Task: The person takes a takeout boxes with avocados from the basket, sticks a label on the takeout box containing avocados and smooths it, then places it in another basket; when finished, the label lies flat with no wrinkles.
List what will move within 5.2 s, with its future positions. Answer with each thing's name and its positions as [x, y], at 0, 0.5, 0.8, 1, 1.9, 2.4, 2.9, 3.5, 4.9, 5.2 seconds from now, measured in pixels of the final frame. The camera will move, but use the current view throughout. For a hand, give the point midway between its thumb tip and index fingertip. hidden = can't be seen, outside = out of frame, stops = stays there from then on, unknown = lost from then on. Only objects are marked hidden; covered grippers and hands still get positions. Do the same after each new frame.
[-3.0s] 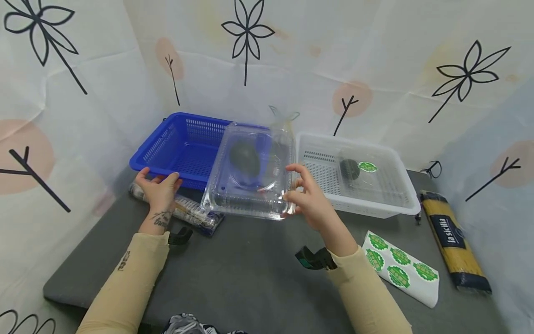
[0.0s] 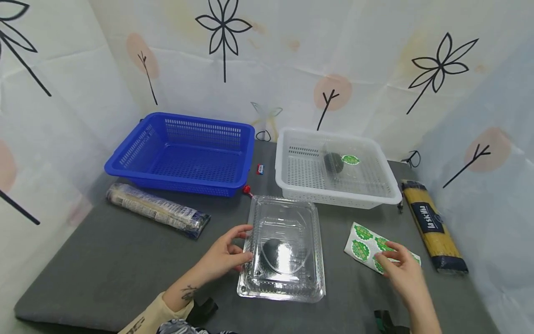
white sheet of green labels: [377, 250] [384, 256] [384, 248] [385, 244] [343, 203] [319, 211] [318, 210] [311, 207] [382, 249] [389, 248]
green label sticker: [380, 264] [383, 265] [383, 258] [383, 254] [327, 214] [302, 227] [299, 225] [293, 221] [270, 216] [285, 217]
left hand: [249, 242] [249, 242] [249, 243] [249, 243] [263, 224] [295, 241] [292, 239] [285, 235] [249, 216] [262, 218]
right hand: [378, 248] [413, 266] unknown

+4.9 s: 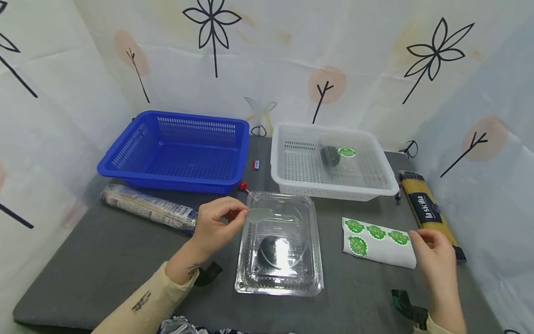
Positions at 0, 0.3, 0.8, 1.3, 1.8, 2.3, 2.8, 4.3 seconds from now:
green label sticker: [261, 213] [274, 213] [282, 220] [284, 216] [284, 228] stops
left hand: [243, 214] [256, 215] [263, 222] [268, 220] [273, 233] [272, 237] [272, 239] [245, 234]
right hand: [408, 231] [323, 226] [297, 224] [293, 219] [290, 233] [286, 233] [277, 230] [385, 191]

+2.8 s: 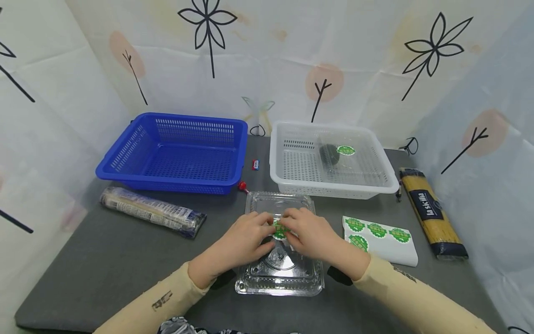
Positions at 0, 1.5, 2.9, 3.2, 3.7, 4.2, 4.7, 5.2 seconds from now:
clear takeout box with avocado: [279, 245] [281, 243] [294, 220] [299, 173] [305, 136] [305, 145] [307, 150] [307, 150]
green label sticker: [279, 230] [280, 227] [296, 198] [299, 153] [303, 121] [306, 131] [304, 139] [303, 138]
left hand: [272, 239] [245, 235] [256, 205] [260, 161] [275, 127] [282, 132] [282, 140] [282, 141]
right hand: [277, 230] [385, 189] stops

